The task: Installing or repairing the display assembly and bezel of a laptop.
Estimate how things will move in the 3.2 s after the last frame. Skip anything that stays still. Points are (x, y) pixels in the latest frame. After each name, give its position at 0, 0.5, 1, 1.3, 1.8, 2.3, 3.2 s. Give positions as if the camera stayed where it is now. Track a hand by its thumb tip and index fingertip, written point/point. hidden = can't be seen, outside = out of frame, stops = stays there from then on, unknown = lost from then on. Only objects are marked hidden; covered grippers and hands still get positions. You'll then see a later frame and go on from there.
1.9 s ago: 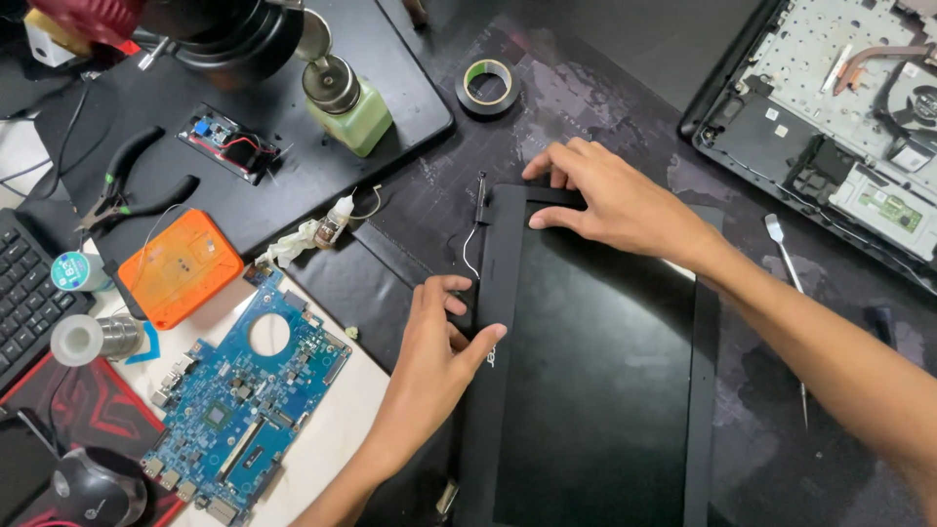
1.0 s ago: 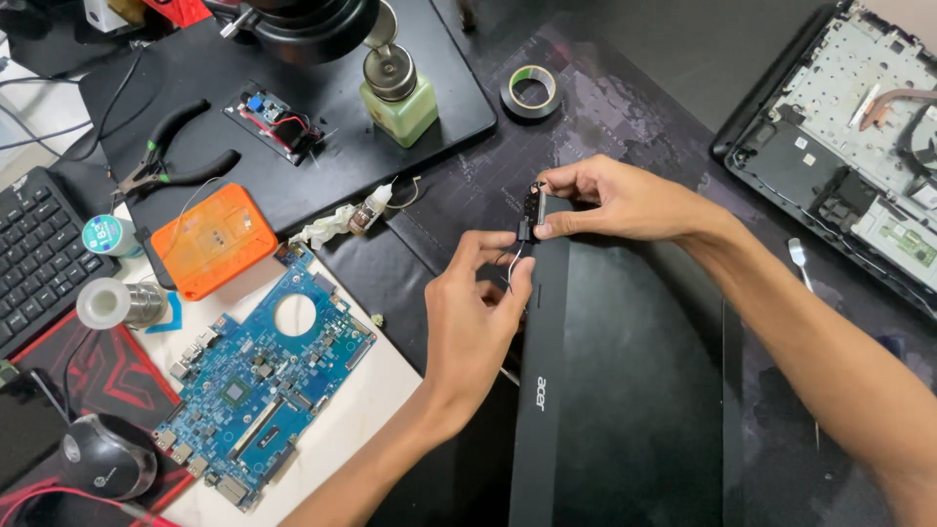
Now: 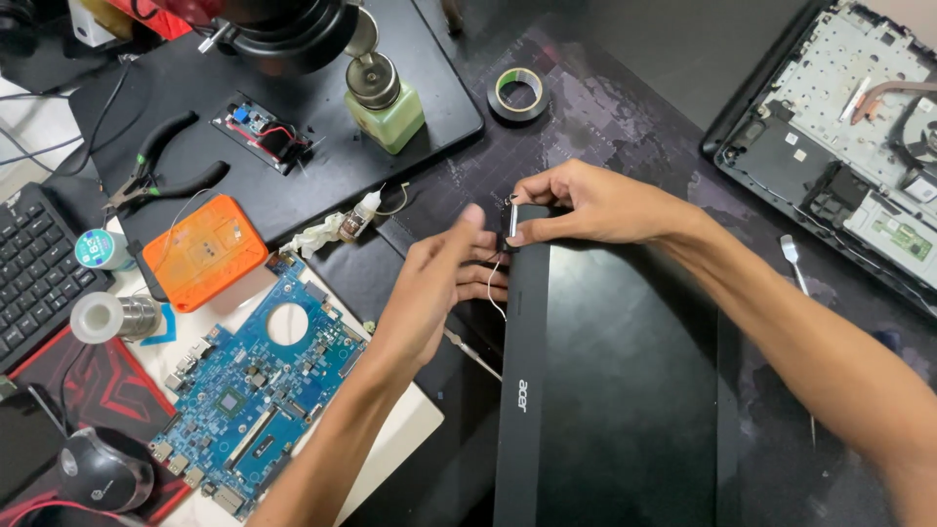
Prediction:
black Acer laptop display assembly: (618, 388) (620, 388) (617, 379) (619, 368) (618, 358) (614, 303) (642, 280)
left hand: (457, 208)/(503, 245) (518, 243)/(510, 248) (525, 274)/(522, 272) (527, 271)/(522, 278) (534, 295)/(537, 287) (525, 325)/(532, 319) (466, 279)/(475, 252)
right hand: (515, 242)/(532, 242) (520, 234)/(520, 236) (544, 212)/(545, 226) (541, 197)/(540, 208) (541, 185)/(540, 196) (580, 125)/(576, 131) (779, 117)/(766, 116)

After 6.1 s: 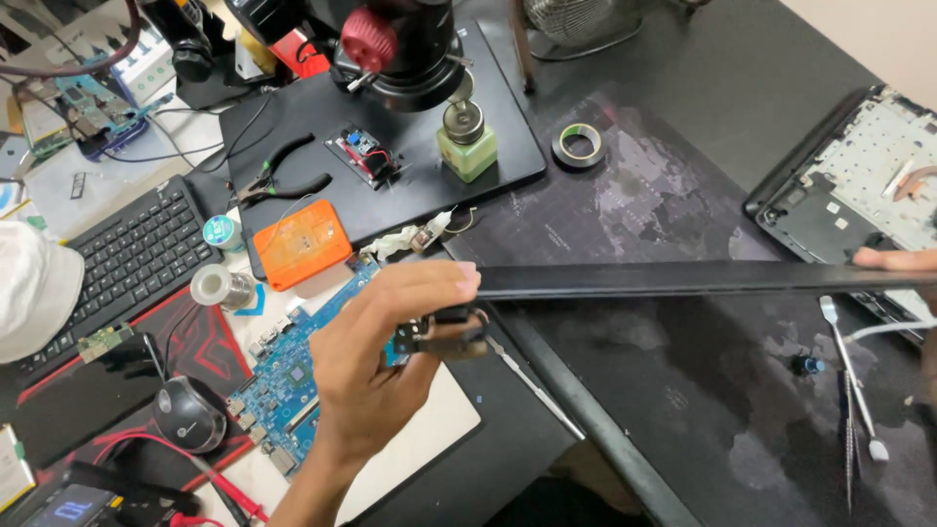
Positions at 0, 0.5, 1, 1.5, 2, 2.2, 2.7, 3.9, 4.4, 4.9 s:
black Acer laptop display assembly: (688, 280) (649, 328) (664, 313) (663, 323) (678, 323) (674, 326) (665, 329) (661, 295) (670, 302) (660, 300)
left hand: (439, 309)/(451, 282) (478, 391)/(465, 370) (431, 361)/(449, 328) (655, 424)/(634, 330) (619, 358)/(630, 326) (614, 361)/(632, 327) (702, 377)/(704, 327) (723, 340)/(745, 318) (803, 345)/(817, 321) (808, 339)/(819, 319)

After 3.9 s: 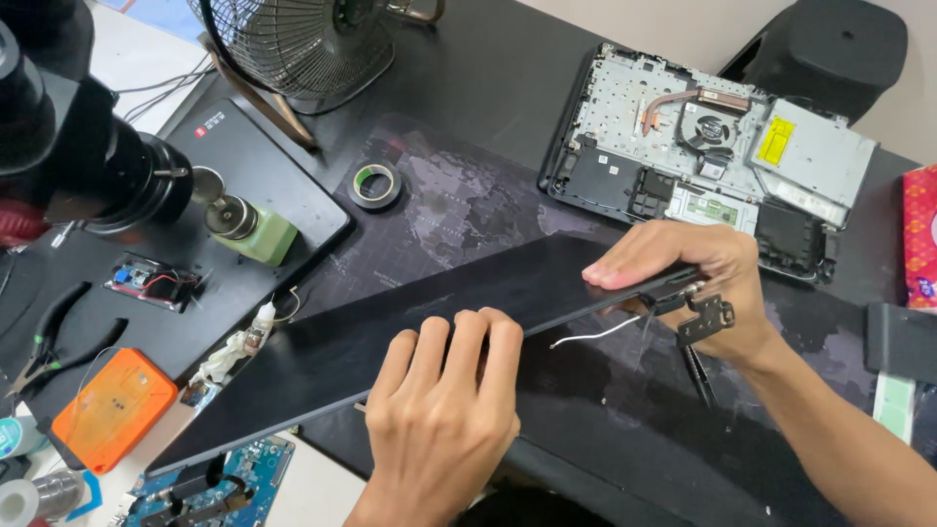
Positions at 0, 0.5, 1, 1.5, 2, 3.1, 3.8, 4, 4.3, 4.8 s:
black Acer laptop display assembly: (425, 325) (422, 334) (415, 336) (358, 310) (455, 335) (457, 371) (449, 364) (449, 369) (444, 366) (433, 378)
left hand: (482, 347)/(488, 322) (544, 322)/(544, 298) (542, 318)/(542, 297) (551, 239)/(529, 245) (520, 225)/(502, 211) (611, 435)/(606, 390) (609, 393)/(605, 354) (605, 399)/(604, 360) (598, 404)/(585, 374) (494, 433)/(478, 418)
right hand: (623, 311)/(616, 281) (652, 341)/(658, 289) (640, 331)/(650, 296) (618, 237)/(609, 234) (623, 251)/(617, 278) (605, 271)/(590, 294) (679, 337)/(699, 342) (677, 340)/(694, 340) (687, 332)/(695, 343) (672, 359)/(689, 354)

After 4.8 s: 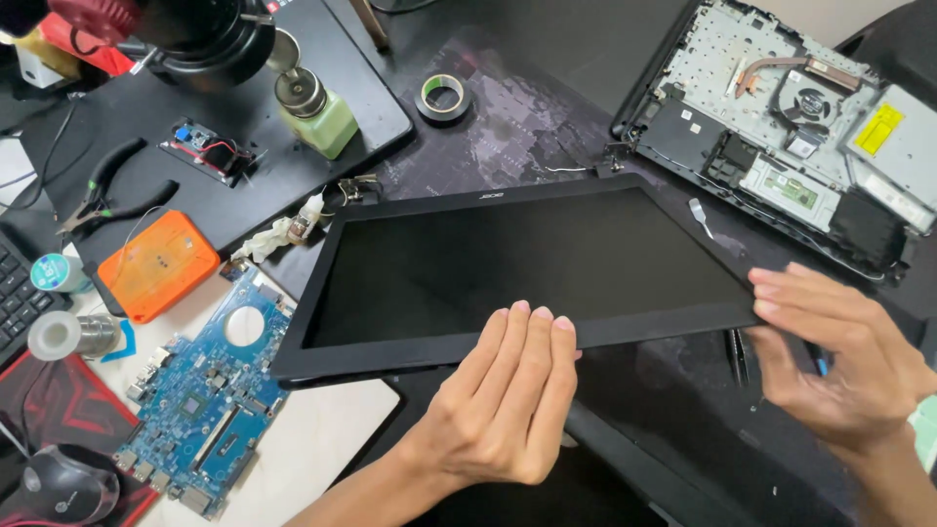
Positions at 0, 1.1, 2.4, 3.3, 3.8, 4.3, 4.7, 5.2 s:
black Acer laptop display assembly: (512, 269) (536, 275) (521, 277) (531, 296) (532, 330) (508, 317) (499, 292) (540, 292)
small round blue and black component: (705, 254) (705, 254) (705, 254) (705, 254) (705, 254) (705, 254) (705, 254) (736, 264)
left hand: (564, 333)/(551, 316) (459, 384)/(468, 339) (325, 384)/(323, 346) (340, 359)/(363, 322) (362, 378)/(366, 366) (348, 384)/(362, 350) (334, 357)/(352, 322) (352, 353)/(371, 330)
right hand: (751, 307)/(776, 301) (547, 362)/(524, 343) (438, 385)/(432, 374) (668, 170)/(657, 168) (656, 167)/(631, 186) (633, 183)/(628, 181) (675, 190)/(653, 169) (717, 260)/(722, 242)

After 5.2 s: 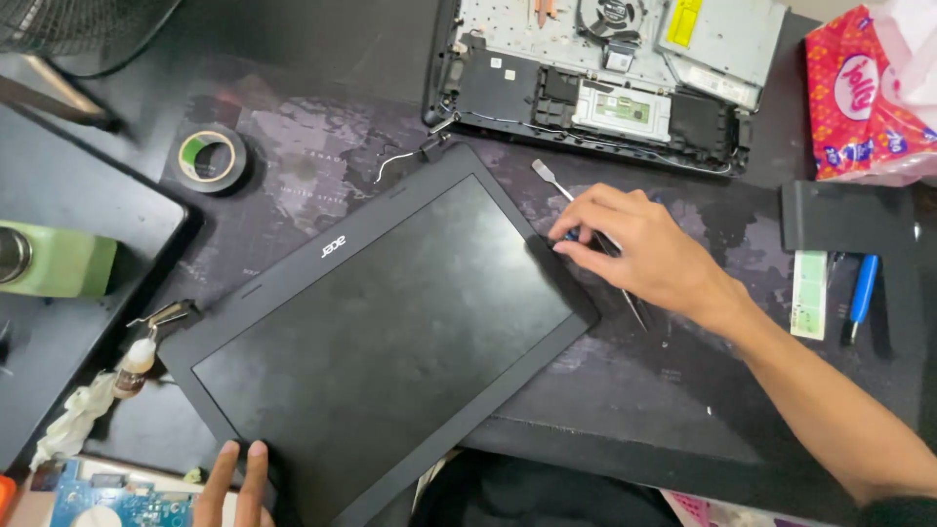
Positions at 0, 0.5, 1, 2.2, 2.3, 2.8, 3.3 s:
small round blue and black component: (580, 252) (612, 250) (390, 348) (235, 287) stops
crumpled white glue tube: (95, 403) (95, 403) (120, 421) (95, 432) stops
left hand: (247, 490)/(257, 454) outside/(305, 452) (135, 430)/(101, 413) (35, 507)/outside (136, 468)/(89, 476) (445, 310)/(421, 247) (460, 288)/(460, 233)
right hand: (562, 256)/(560, 236) (629, 232)/(604, 230) (336, 391)/(375, 391) (285, 308)/(259, 281) (346, 341)/(325, 316) (508, 334)/(490, 299) (644, 160)/(646, 134)

